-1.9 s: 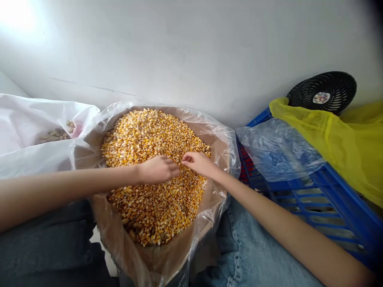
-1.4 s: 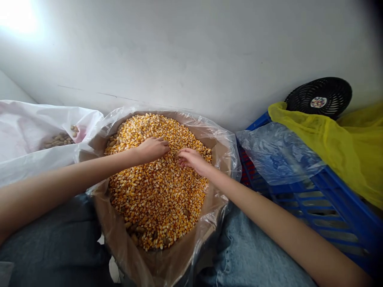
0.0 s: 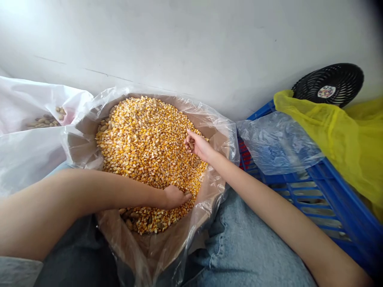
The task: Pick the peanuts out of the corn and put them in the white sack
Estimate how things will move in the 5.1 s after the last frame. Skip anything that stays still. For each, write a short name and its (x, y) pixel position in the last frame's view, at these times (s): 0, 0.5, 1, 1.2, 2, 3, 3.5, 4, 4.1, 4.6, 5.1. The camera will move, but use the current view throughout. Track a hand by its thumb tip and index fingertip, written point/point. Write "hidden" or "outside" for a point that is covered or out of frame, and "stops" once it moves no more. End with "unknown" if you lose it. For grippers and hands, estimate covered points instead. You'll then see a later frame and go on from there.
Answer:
handful of peanuts in shells: (190, 143) hidden hidden hidden (198, 145) hidden hidden hidden hidden hidden hidden
left hand: (183, 200)/(187, 198) (187, 202)/(184, 200) (181, 198)/(171, 204) (165, 218)/(165, 217) (176, 220)/(172, 217) (186, 209)/(175, 219) (185, 213)/(171, 218) (182, 217)/(171, 221) (181, 217)/(170, 221) (179, 219)/(170, 222) (177, 219)/(169, 224)
right hand: (187, 131)/(189, 143) (194, 163)/(196, 160) (191, 162)/(192, 159) (192, 161)/(194, 161) (189, 135)/(195, 145) unknown

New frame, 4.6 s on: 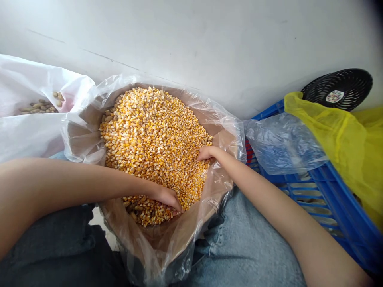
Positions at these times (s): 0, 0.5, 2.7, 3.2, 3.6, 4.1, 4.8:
left hand: (183, 213)/(174, 216) (181, 213)/(173, 218) (146, 213)/(147, 224) (160, 179)/(157, 179) outside outside (185, 142)/(196, 140)

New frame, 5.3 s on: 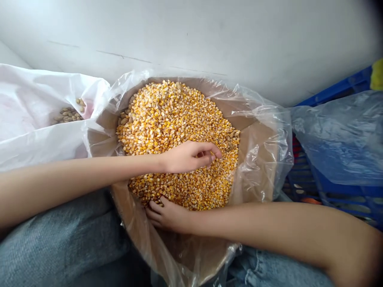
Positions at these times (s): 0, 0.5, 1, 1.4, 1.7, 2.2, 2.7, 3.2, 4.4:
handful of peanuts in shells: hidden hidden hidden hidden hidden hidden (215, 161) (215, 163) (220, 182)
left hand: (210, 160)/(220, 160) (200, 161)/(205, 162) (202, 157)/(208, 157) (200, 168)/(207, 167) (193, 179)/(193, 178) (189, 180)/(190, 178) (192, 195)/(194, 189) (193, 200)/(192, 197) (163, 221)/(159, 230)
right hand: (155, 225)/(150, 218) (178, 188)/(171, 187) (170, 209)/(167, 206) (164, 208)/(162, 207) (182, 218)/(177, 222) (195, 181)/(201, 181) (205, 157)/(211, 166) (204, 159)/(208, 168) (203, 186)/(205, 191)

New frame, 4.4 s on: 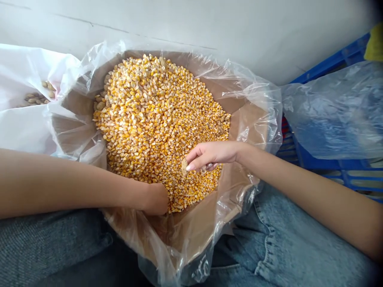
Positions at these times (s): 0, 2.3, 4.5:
left hand: (152, 208)/(149, 217) (192, 174)/(183, 180) (157, 194)/(154, 198)
right hand: (189, 171)/(192, 176) (180, 193)/(176, 195) (183, 184)/(185, 189)

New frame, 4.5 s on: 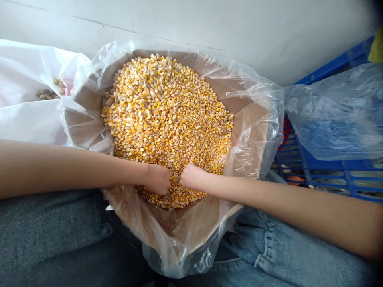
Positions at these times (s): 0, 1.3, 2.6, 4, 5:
handful of peanuts in shells: hidden (198, 151) (186, 154) hidden hidden
handful of peanuts in shells: hidden hidden (179, 198) (150, 188) hidden
left hand: (160, 189)/(157, 193) (181, 189)/(182, 186) (183, 214)/(171, 207) (160, 205)/(155, 200) (166, 208)/(162, 211)
right hand: (186, 181)/(187, 186) (180, 145)/(190, 155) (172, 150)/(170, 151) (173, 194)/(175, 196) (176, 179)/(179, 178)

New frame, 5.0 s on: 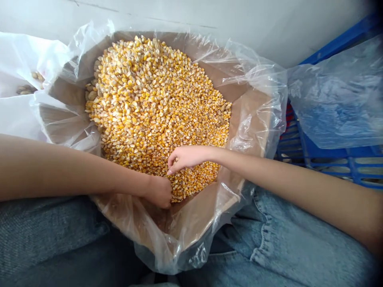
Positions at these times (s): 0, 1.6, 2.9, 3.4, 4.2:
handful of peanuts in shells: hidden hidden (183, 183) (184, 177) (185, 165)
left hand: (162, 204)/(158, 208) (191, 170)/(188, 178) (135, 176)/(131, 183) (138, 185)/(140, 188) (152, 151)/(147, 168)

